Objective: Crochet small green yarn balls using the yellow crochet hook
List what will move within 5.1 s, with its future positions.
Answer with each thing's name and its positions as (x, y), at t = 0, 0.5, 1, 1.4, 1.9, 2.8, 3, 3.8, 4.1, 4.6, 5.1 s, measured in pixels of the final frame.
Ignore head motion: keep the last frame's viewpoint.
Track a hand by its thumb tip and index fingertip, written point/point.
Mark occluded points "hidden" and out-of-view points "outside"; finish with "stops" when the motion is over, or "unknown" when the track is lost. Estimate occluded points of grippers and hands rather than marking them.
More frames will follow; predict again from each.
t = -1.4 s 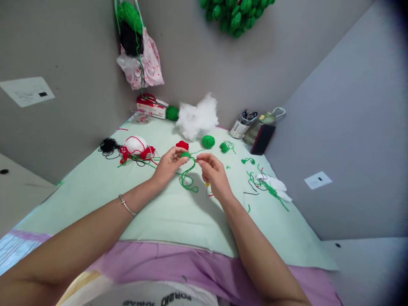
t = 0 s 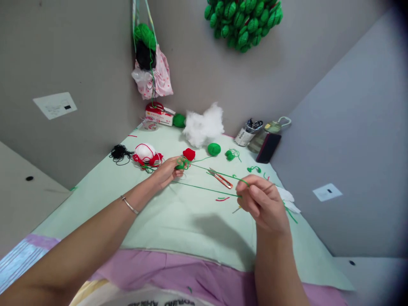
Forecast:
yellow crochet hook: hidden hidden hidden (239, 196) (236, 194) (235, 196) (230, 198) (221, 223) (216, 226) (256, 214) (249, 218)
small green crochet ball in progress: (180, 165) (174, 161) (168, 156) (191, 180) (194, 194) (205, 200) (203, 200) (202, 200) (204, 199) (232, 198) (223, 205)

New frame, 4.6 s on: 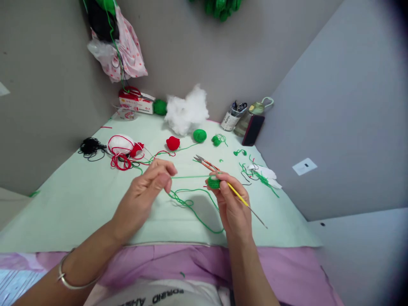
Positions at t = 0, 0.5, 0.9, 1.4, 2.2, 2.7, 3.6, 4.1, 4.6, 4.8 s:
yellow crochet hook: (237, 195) (229, 201) (225, 196) (215, 200) (233, 201) (233, 201) (234, 192) (240, 191) (239, 206) (240, 228)
small green crochet ball in progress: (214, 182) (203, 190) (200, 184) (191, 186) (191, 191) (196, 197) (193, 199) (192, 203) (191, 203) (192, 200)
left hand: (170, 168)/(166, 196) (148, 146)/(167, 145) (193, 187)/(194, 165) (192, 188)/(191, 158) (197, 196)/(184, 156) (202, 203)/(193, 171) (195, 205)/(195, 167) (192, 208)/(200, 175) (193, 209)/(201, 176) (197, 206)/(197, 172)
right hand: (220, 180)/(217, 177) (209, 189)/(206, 187) (206, 184)/(204, 180) (196, 184)/(193, 180) (207, 189)/(202, 187) (210, 187)/(204, 184) (218, 190)/(209, 191) (223, 194)/(212, 199) (213, 205)/(202, 205) (208, 210)/(200, 203)

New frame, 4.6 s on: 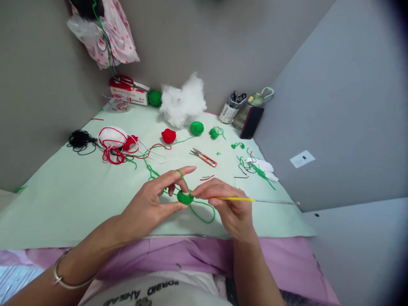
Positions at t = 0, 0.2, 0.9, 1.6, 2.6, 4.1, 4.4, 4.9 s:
yellow crochet hook: (236, 199) (236, 223) (246, 190) (234, 199) (231, 185) (207, 233) (240, 209) (239, 186)
small green crochet ball in progress: (185, 197) (187, 194) (185, 192) (194, 196) (189, 199) (191, 191) (186, 192) (184, 201)
left hand: (188, 203)/(196, 169) (192, 200)/(191, 165) (188, 198)/(191, 166) (195, 198)/(198, 171) (194, 205)/(202, 175) (192, 191)/(194, 173) (189, 191)/(196, 172) (183, 195)/(203, 182)
right hand: (208, 199)/(196, 199) (202, 204)/(193, 197) (227, 185)/(216, 188) (207, 191)/(200, 186) (213, 185)/(203, 188) (197, 203)/(186, 201) (212, 198)/(204, 192) (222, 185)/(213, 190)

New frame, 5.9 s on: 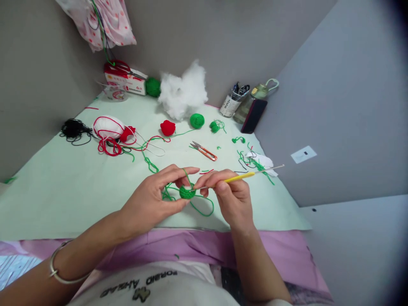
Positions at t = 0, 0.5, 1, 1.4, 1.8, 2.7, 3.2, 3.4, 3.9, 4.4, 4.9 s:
yellow crochet hook: (237, 178) (215, 228) (240, 195) (232, 179) (233, 178) (229, 182) (221, 177) (223, 177) (227, 182) (201, 229) (235, 202)
small green crochet ball in progress: (187, 192) (188, 187) (187, 190) (187, 198) (184, 201) (187, 192) (186, 195) (185, 196) (184, 198) (188, 188) (183, 193)
left hand: (189, 197)/(200, 172) (194, 193)/(194, 168) (190, 194)/(196, 169) (186, 204)/(200, 178) (180, 202)/(204, 182) (187, 198)/(202, 178) (190, 199)/(195, 172) (191, 199)/(195, 171) (189, 202)/(197, 174) (186, 186)/(189, 167) (189, 192)/(193, 167)
right hand: (218, 182)/(207, 187) (196, 197)/(183, 197) (214, 188)/(204, 186) (219, 179)/(209, 186) (220, 180)/(209, 187) (212, 182)/(204, 185) (208, 179)/(200, 184) (210, 180)/(201, 186) (208, 189)/(197, 195) (190, 200)/(176, 200) (207, 194)/(199, 190)

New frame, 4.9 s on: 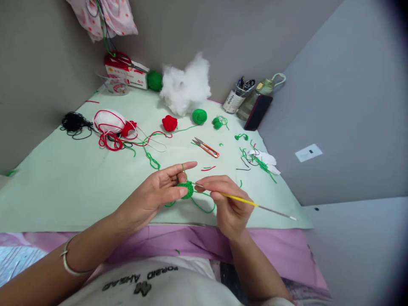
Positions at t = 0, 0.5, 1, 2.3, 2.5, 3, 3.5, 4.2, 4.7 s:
yellow crochet hook: (240, 200) (235, 183) (235, 188) (225, 176) (225, 176) (227, 179) (233, 181) (234, 179) (230, 178)
small green crochet ball in progress: (186, 190) (182, 202) (182, 200) (190, 192) (187, 194) (183, 192) (191, 192) (186, 189) (185, 194)
left hand: (192, 189)/(196, 164) (185, 195)/(206, 186) (188, 187)/(207, 178) (192, 182)/(207, 169) (191, 180)/(206, 172) (188, 179)/(203, 179) (195, 191)/(202, 171) (186, 178)/(201, 171) (192, 177)/(206, 181)
right hand: (210, 191)/(202, 187) (219, 185)/(209, 189) (217, 189)/(209, 189) (218, 174)/(210, 179) (218, 173)/(211, 179) (218, 175)/(212, 181) (218, 177)/(211, 181) (218, 175)/(209, 179) (222, 173)/(215, 182)

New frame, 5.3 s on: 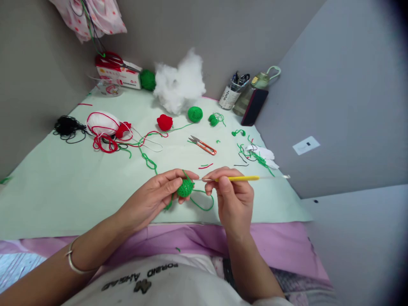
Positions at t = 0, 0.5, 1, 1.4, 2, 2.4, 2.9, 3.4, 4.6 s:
yellow crochet hook: (240, 178) (242, 182) (242, 182) (232, 177) (228, 183) (230, 184) (231, 176) (240, 180) (208, 231)
small green crochet ball in progress: (186, 187) (186, 188) (186, 189) (186, 189) (190, 192) (191, 195) (189, 190) (190, 192) (192, 187)
left hand: (185, 176)/(196, 179) (186, 179)/(196, 177) (186, 179)/(197, 177) (187, 177)/(200, 171) (189, 188)/(195, 163) (191, 195)/(197, 164) (188, 188)/(191, 157) (187, 187)/(192, 158) (193, 186)/(191, 160)
right hand: (221, 174)/(212, 179) (223, 179)/(213, 182) (223, 179)/(213, 183) (220, 175)/(211, 181) (215, 179)/(207, 181) (211, 182)/(203, 183) (221, 173)/(211, 180) (223, 180)/(212, 184) (196, 198)/(186, 199)

